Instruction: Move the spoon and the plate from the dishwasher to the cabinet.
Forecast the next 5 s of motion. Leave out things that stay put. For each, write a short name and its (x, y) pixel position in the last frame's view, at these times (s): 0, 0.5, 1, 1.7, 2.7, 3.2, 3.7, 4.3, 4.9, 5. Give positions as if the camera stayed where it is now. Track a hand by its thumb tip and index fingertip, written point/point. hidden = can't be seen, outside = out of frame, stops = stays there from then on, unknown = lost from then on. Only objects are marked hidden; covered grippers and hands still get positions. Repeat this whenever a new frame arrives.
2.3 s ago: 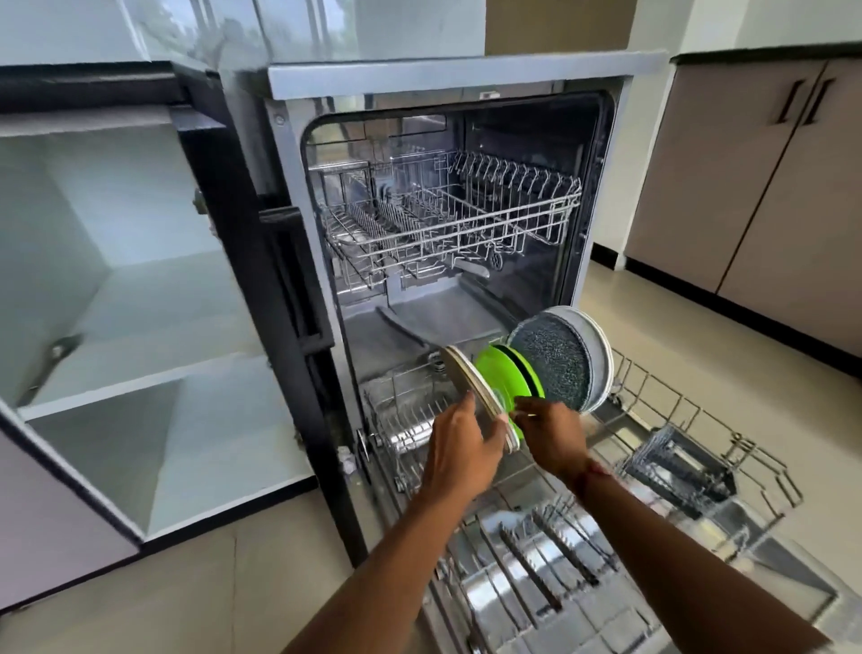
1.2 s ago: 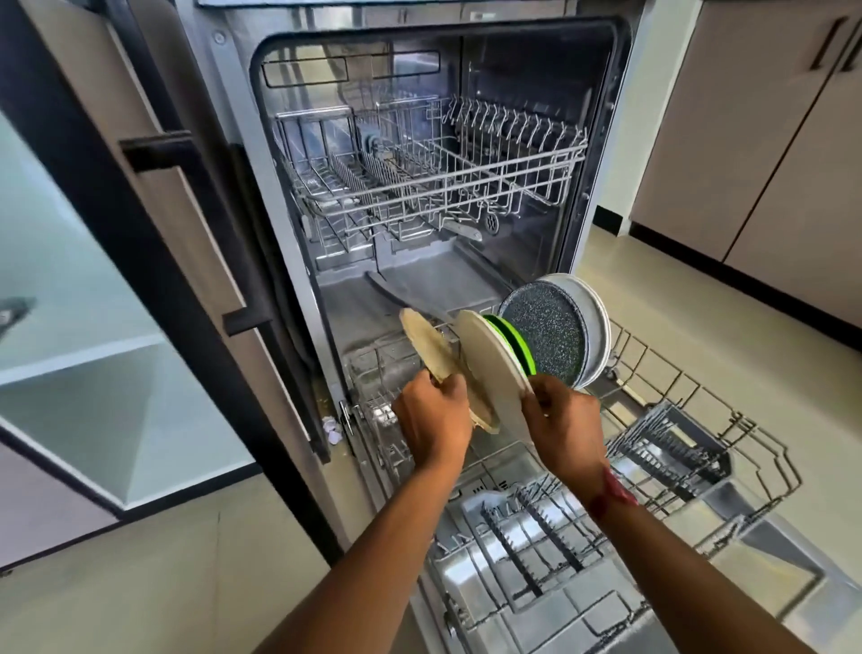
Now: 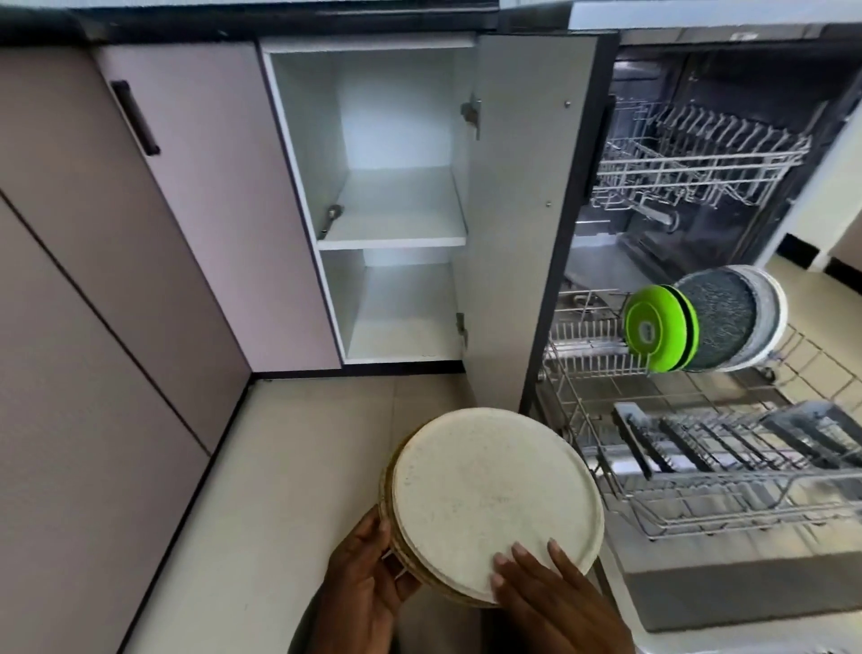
tan speckled plate: (478, 515) (415, 449) (389, 362) (391, 229) (401, 214) stops
cream speckled plate: (496, 502) (417, 440) (386, 349) (387, 217) (400, 201) stops
left hand: (405, 518)/(411, 498) (323, 482)/(338, 451) (302, 353)/(322, 336) (338, 202)/(347, 213) (370, 184)/(362, 199) (375, 232)/(359, 212) (409, 368)/(403, 334) (675, 429)/(680, 404) (696, 320)/(680, 321) (692, 324)/(669, 322)
right hand: (509, 607)/(485, 579) (525, 430)/(536, 405) (458, 375)/(460, 345) (430, 227)/(436, 214) (435, 216)/(438, 219) (411, 235)/(423, 216) (466, 401)/(456, 377) (725, 435)/(709, 423) (716, 346)/(722, 343) (713, 342)/(728, 333)

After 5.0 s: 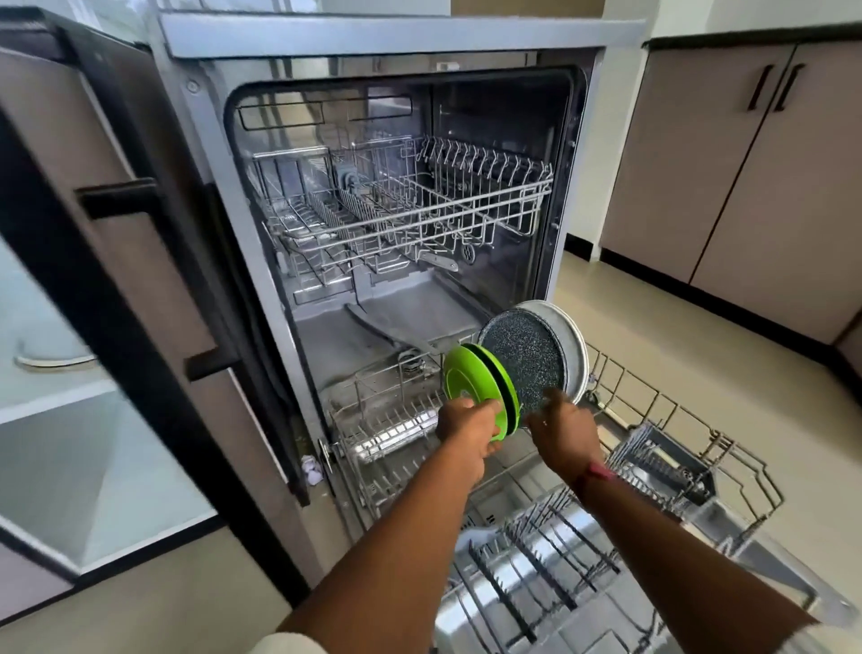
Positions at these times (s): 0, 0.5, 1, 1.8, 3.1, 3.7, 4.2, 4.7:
green plastic plate: (471, 386) (473, 383) (466, 372) (478, 526) outside (9, 481) (56, 340) (107, 325)
green plastic plate: (504, 384) (501, 375) (505, 376) (653, 486) outside outside (41, 332) (97, 315)
left hand: (504, 404)/(482, 401) (509, 392)/(466, 384) (507, 371)/(487, 382) (422, 570)/(426, 537) outside outside outside (4, 346)/(28, 324)
right hand: (532, 415)/(543, 395) (509, 407)/(522, 384) (520, 395)/(521, 399) (762, 508)/(744, 535) outside (75, 450)/(105, 413) (90, 313)/(117, 303) (147, 306)/(139, 303)

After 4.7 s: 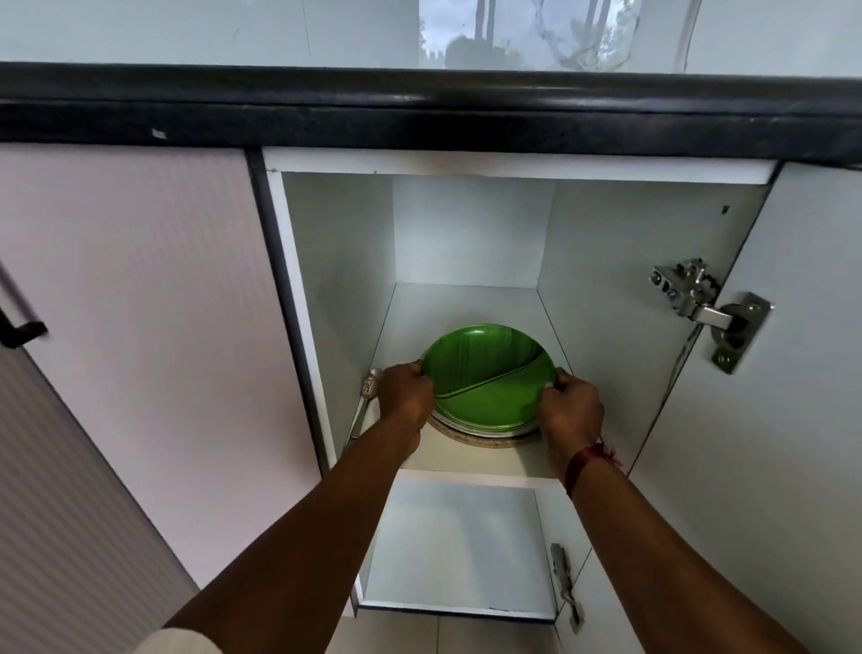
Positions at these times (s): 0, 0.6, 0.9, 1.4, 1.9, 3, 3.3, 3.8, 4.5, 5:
left hand: (422, 391)/(440, 372) (422, 384)/(427, 363) (463, 552)/(460, 487) unknown
right hand: (552, 393)/(538, 382) (552, 385)/(548, 375) (538, 533)/(561, 477) unknown

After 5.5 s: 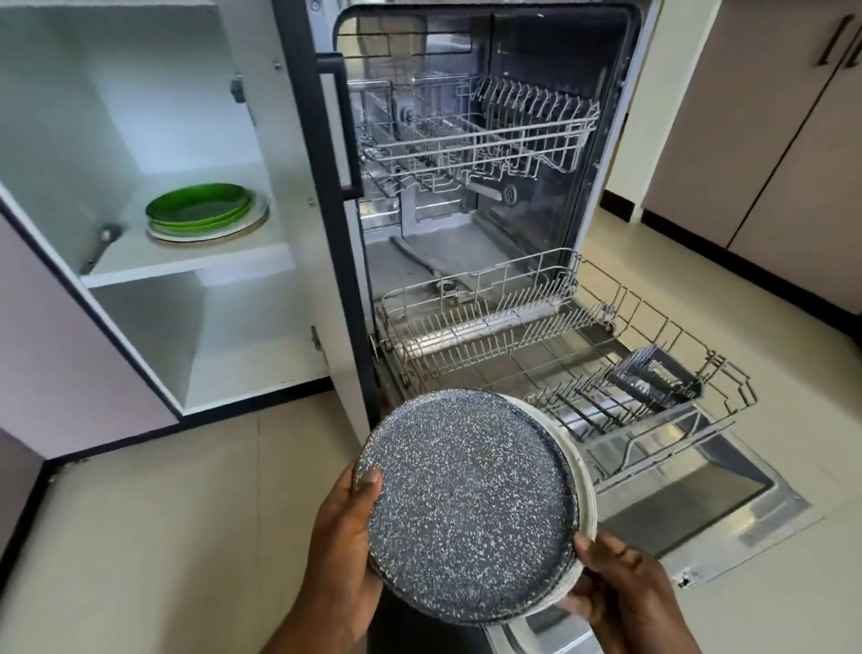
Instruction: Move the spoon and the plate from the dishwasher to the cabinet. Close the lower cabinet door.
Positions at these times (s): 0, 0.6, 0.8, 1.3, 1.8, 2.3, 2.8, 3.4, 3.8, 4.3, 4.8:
dark gray speckled plate: (467, 504) (195, 533) (92, 495) (95, 275) (153, 172) (177, 186) (169, 184) (151, 189) stops
white rimmed plate: (572, 496) (213, 523) (199, 433) (179, 295) (168, 217) (188, 224) (182, 222) (161, 213) stops
pink cabinet door with black handle: (307, 216) (307, 216) (307, 216) (307, 216) (307, 216) (307, 216) (307, 216) (307, 216) (307, 216) (307, 216) (288, 207)
left hand: (383, 476)/(396, 448) (91, 539)/(68, 498) outside outside (83, 160)/(108, 172) (125, 186)/(131, 184) (117, 198)/(109, 192) (162, 310)/(139, 273) (248, 398)/(228, 333) (352, 314)/(387, 220) (347, 267)/(377, 173)
right hand: (568, 553)/(549, 534) (318, 500)/(341, 440) (219, 464)/(257, 395) (193, 274)/(217, 237) (206, 171)/(227, 163) (218, 176)/(240, 182) (222, 182)/(241, 171) (162, 305)/(185, 266) (247, 397)/(275, 336) (331, 277)/(352, 221) (342, 221)/(320, 163)

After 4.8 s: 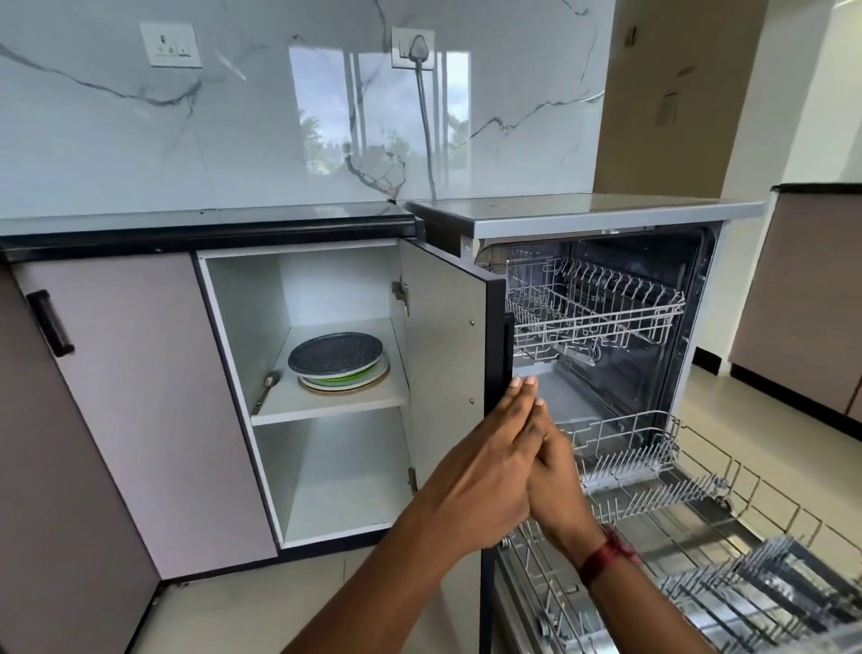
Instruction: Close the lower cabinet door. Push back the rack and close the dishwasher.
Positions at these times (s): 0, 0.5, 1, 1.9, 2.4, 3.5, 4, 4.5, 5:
pink cabinet door with black handle: (455, 398) (383, 418) (352, 406) (358, 382) (351, 386) (338, 382) stops
wire dishwasher rack with cutlery tray: (687, 546) (687, 546) (687, 546) (687, 546) (687, 546) (687, 546) (687, 546) (651, 555) (630, 521)
left hand: (509, 457)/(542, 391) (367, 444)/(333, 373) (240, 399)/(227, 345) (238, 363)/(216, 326) (241, 423)/(238, 363) (391, 556)/(399, 482) outside outside outside/(668, 651)
right hand: (510, 422)/(503, 384) (347, 439)/(341, 388) (237, 407)/(217, 366) (213, 388)/(231, 334) (291, 403)/(272, 359) (421, 551)/(418, 484) outside outside outside/(680, 637)

